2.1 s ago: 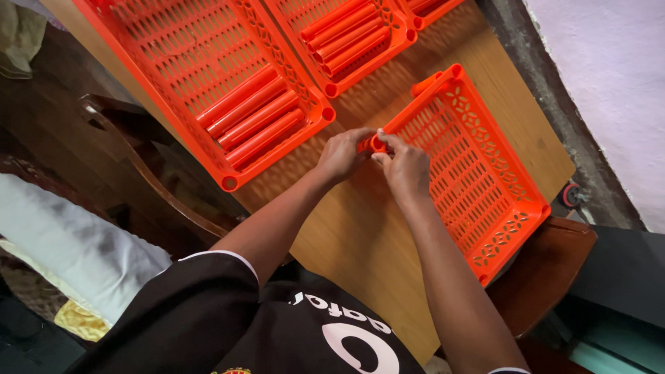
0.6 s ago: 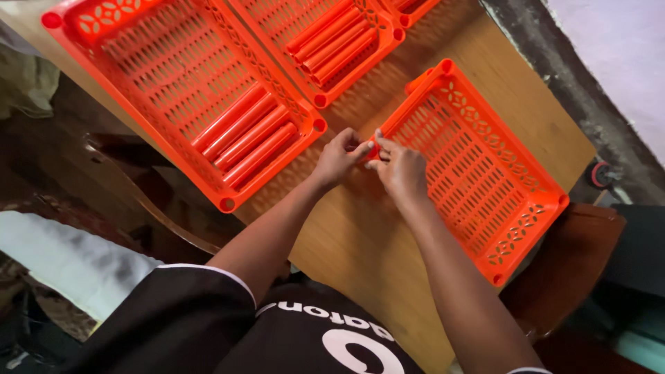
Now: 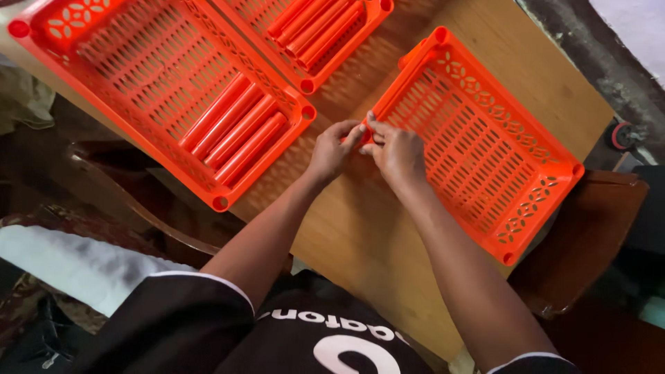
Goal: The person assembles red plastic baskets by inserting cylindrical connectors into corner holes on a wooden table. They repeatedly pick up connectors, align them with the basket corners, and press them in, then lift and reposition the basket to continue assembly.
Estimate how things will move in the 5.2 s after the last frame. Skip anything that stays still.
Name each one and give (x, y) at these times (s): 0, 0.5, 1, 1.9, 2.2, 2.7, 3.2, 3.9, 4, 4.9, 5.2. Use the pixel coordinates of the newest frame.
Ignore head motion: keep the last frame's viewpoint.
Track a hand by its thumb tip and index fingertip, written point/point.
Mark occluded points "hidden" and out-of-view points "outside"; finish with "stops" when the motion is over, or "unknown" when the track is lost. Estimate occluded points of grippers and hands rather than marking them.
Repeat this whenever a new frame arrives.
red plastic basket with legs: (473, 148) (473, 154) (470, 158) (441, 137) stops
left hand: (362, 132)/(362, 130) (362, 133)/(360, 133) (364, 137)/(361, 135) (398, 287)/(394, 278) (447, 349)/(440, 337) outside outside outside outside outside outside
right hand: (364, 152)/(372, 118) (364, 156)/(372, 124) (364, 160)/(372, 125) (452, 282)/(450, 269) (496, 367)/(490, 343) outside outside outside outside outside outside

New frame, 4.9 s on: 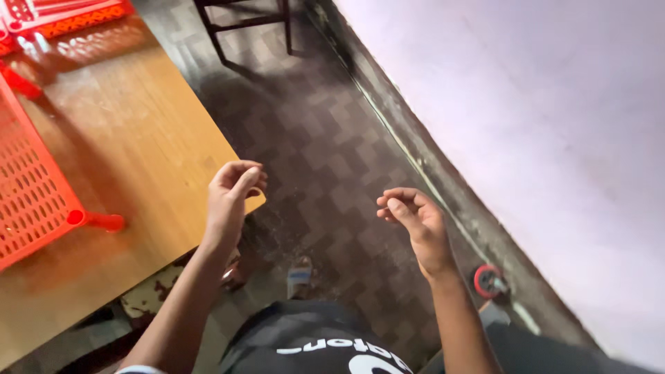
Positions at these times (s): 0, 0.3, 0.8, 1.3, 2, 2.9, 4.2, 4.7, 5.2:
red plastic basket with legs: (26, 182) (26, 182) (26, 182) (26, 182) (26, 182) outside outside stops
left hand: (256, 170)/(261, 169) (291, 106)/(294, 107) (226, 19)/(229, 21) outside outside outside outside outside outside
right hand: (394, 202)/(387, 194) (396, 105)/(388, 103) outside outside outside outside outside outside outside

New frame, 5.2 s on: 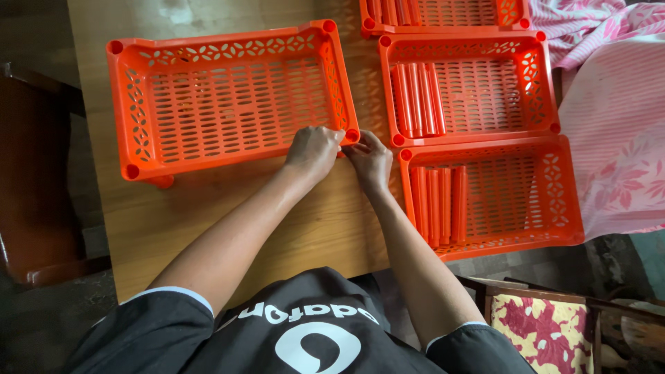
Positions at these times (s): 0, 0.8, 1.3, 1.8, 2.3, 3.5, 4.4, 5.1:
red plastic basket with legs: (233, 102) (233, 104) (231, 99) (236, 101) (238, 104) (242, 106) (246, 110) (246, 103)
left hand: (335, 140)/(336, 142) (330, 149)/(333, 147) (332, 151)/(331, 150) (331, 153)/(332, 150) (337, 152)/(336, 151) (331, 151)/(333, 154) (331, 149)/(336, 153) (336, 141)/(339, 141)
right hand: (342, 147)/(351, 133) (353, 131)/(351, 137) (352, 135)/(356, 141) (353, 138)/(357, 144) (354, 137)/(360, 141) (341, 90)/(355, 123) (345, 95)/(360, 121) (323, 8)/outside

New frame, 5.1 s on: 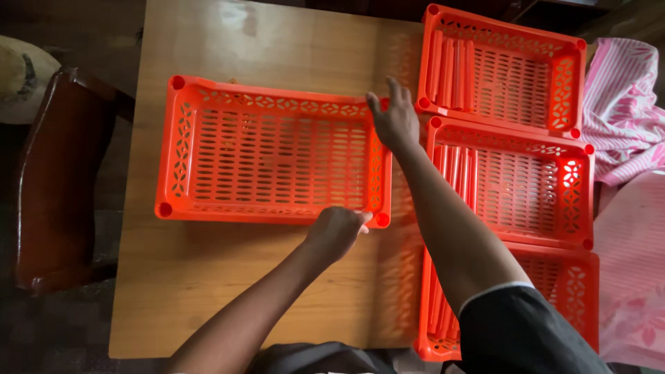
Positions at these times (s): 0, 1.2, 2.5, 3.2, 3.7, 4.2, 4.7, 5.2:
red plastic basket with legs: (276, 154) (290, 161) (282, 163) (282, 159) (276, 162) (287, 150) stops
red cylindrical connector tube: (435, 66) (435, 66) (435, 66) (435, 66) (435, 66) (435, 66) (435, 66) (447, 45)
left hand: (362, 223)/(365, 222) (331, 176)/(322, 167) (159, 174)/(169, 196) (161, 169)/(160, 180) (161, 173)/(153, 184) (291, 220)/(274, 205) (324, 264)/(326, 258) (319, 259)/(321, 255)
right hand: (370, 96)/(391, 82) (383, 89)/(383, 102) (362, 179)/(389, 176) (357, 182)/(384, 190) (366, 183)/(385, 186) (449, 130)/(459, 128) (438, 85)/(448, 87) (436, 76)/(455, 84)

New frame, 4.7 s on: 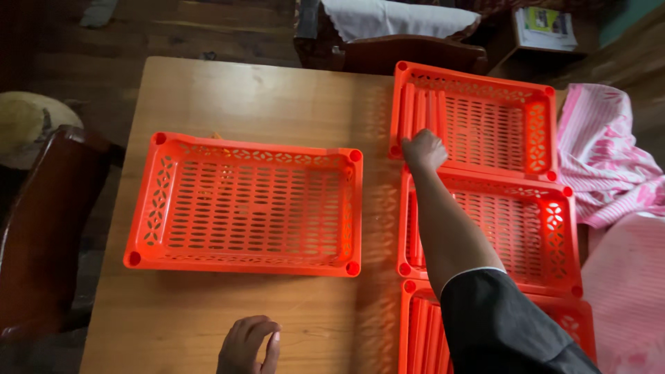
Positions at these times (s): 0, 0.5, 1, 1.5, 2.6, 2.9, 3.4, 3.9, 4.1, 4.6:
red plastic basket with legs: (247, 206) (247, 206) (247, 206) (247, 206) (247, 206) (247, 206) (253, 206) (268, 203) stops
red cylindrical connector tube: (408, 110) (413, 103) (398, 155) (323, 246) (297, 370) (237, 356) (79, 293) (34, 284) (41, 280) (52, 277)
left hand: (274, 333)/(275, 326) (272, 326)/(273, 322) (295, 319)/(295, 312) (269, 314)/(274, 293) outside outside outside (30, 315)/(17, 288) (35, 311)/(29, 289) (35, 310)/(30, 289)
right hand: (405, 141)/(415, 143) (402, 133)/(421, 140) (404, 199)/(400, 200) (321, 324)/(318, 314) outside outside outside outside outside outside

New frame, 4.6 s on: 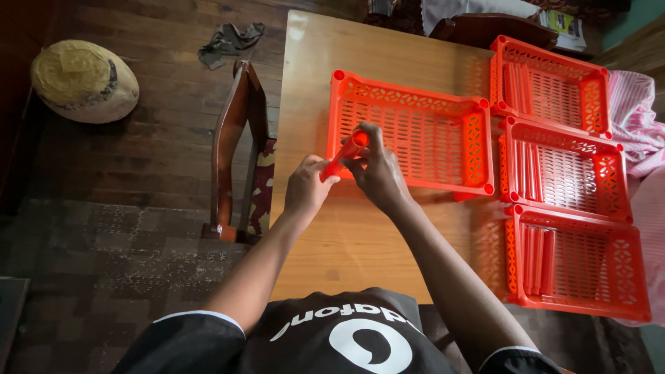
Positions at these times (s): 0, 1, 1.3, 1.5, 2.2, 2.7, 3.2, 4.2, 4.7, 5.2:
red plastic basket with legs: (410, 135) (413, 136) (414, 137) (416, 137) (413, 138) (419, 146) (413, 145) (411, 137) stops
left hand: (337, 178)/(334, 163) (340, 178)/(334, 159) (340, 178)/(334, 155) (340, 177)/(334, 155) (340, 179)/(332, 158) (340, 179)/(333, 157) (346, 181)/(326, 142) (346, 179)/(334, 147) stops
right hand: (346, 161)/(362, 128) (343, 163)/(358, 134) (344, 163)/(356, 128) (344, 160)/(350, 145) (343, 163)/(346, 146) (337, 164)/(357, 149) (334, 164)/(355, 150) (337, 168)/(342, 149) (329, 161)/(353, 143) (347, 161)/(343, 140)

